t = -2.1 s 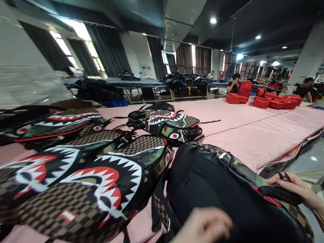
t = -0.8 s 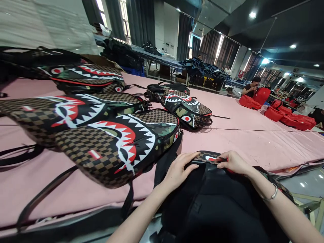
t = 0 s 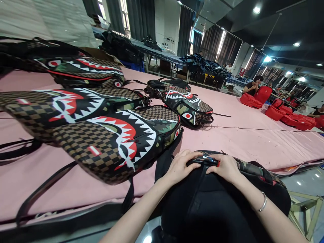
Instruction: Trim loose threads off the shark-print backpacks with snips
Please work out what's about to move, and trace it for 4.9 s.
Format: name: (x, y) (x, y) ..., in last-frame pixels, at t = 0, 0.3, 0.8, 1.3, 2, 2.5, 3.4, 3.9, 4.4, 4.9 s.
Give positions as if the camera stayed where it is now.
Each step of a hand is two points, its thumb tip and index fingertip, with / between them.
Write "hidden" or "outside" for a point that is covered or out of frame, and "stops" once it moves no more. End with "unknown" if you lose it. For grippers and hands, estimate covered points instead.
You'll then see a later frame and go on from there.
shark-print backpack with black padded back: (223, 202) (221, 203) (219, 204) (220, 204) (219, 201) (216, 198) stops
red-handled thread snips: (211, 161) (209, 160) (211, 159) (219, 156) (215, 156) (211, 158) (208, 158) stops
left hand: (199, 165)/(201, 156) (199, 164)/(202, 159) (199, 165)/(201, 159) (198, 163)/(200, 160) (198, 154)/(198, 160) (197, 154)/(196, 160) stops
right hand: (206, 170)/(207, 157) (206, 168)/(205, 159) (208, 165)/(205, 161) (213, 160)/(214, 153) (216, 160)/(214, 155) (213, 161)/(211, 157) (211, 160)/(208, 157) stops

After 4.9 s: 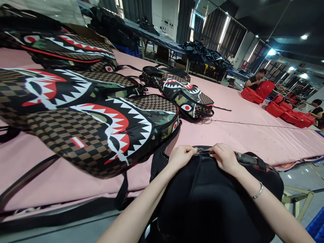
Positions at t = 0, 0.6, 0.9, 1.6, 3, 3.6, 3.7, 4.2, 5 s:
red-handled thread snips: (210, 153) (211, 154) (210, 153) (210, 154) (208, 154) (211, 153) (211, 153) (211, 153) (212, 147)
left hand: (197, 149)/(195, 158) (197, 149)/(195, 158) (198, 149)/(195, 158) (198, 148)/(195, 157) (198, 149)/(193, 158) (198, 149)/(196, 157) (198, 148)/(196, 156) (198, 148)/(194, 158) (200, 152)/(199, 152)

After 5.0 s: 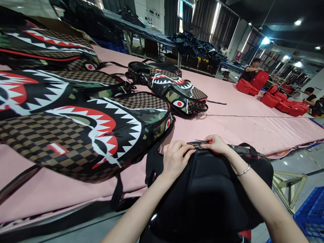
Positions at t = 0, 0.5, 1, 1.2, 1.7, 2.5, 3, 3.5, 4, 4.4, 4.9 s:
shark-print backpack with black padded back: (212, 189) (214, 194) (218, 197) (219, 196) (221, 196) (220, 194) stops
red-handled thread snips: (206, 142) (205, 143) (206, 144) (210, 140) (207, 149) (211, 144) (202, 146) (201, 146) (202, 146) (203, 146) (197, 166)
right hand: (201, 147)/(202, 147) (201, 148)/(202, 147) (202, 149)/(204, 147) (206, 142)/(207, 140) (207, 151)/(207, 151) (206, 148)/(208, 142) (201, 147)/(200, 146) (201, 147)/(200, 147) (202, 148)/(201, 147) (203, 148)/(201, 146) (197, 160)/(194, 156)

